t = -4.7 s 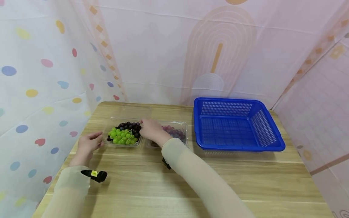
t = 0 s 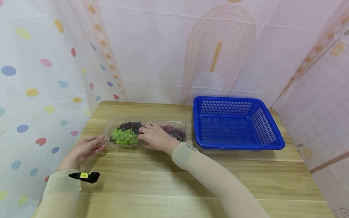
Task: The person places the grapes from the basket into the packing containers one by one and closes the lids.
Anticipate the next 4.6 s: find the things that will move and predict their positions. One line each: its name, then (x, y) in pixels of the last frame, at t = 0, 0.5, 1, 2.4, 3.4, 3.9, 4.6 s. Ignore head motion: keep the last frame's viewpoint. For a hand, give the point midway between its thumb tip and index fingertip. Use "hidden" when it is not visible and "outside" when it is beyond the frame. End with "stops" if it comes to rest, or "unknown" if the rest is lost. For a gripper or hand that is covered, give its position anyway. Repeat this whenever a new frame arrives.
right hand: (134, 144) (133, 142) (129, 138) (123, 142) (124, 141) (116, 150) (135, 149)

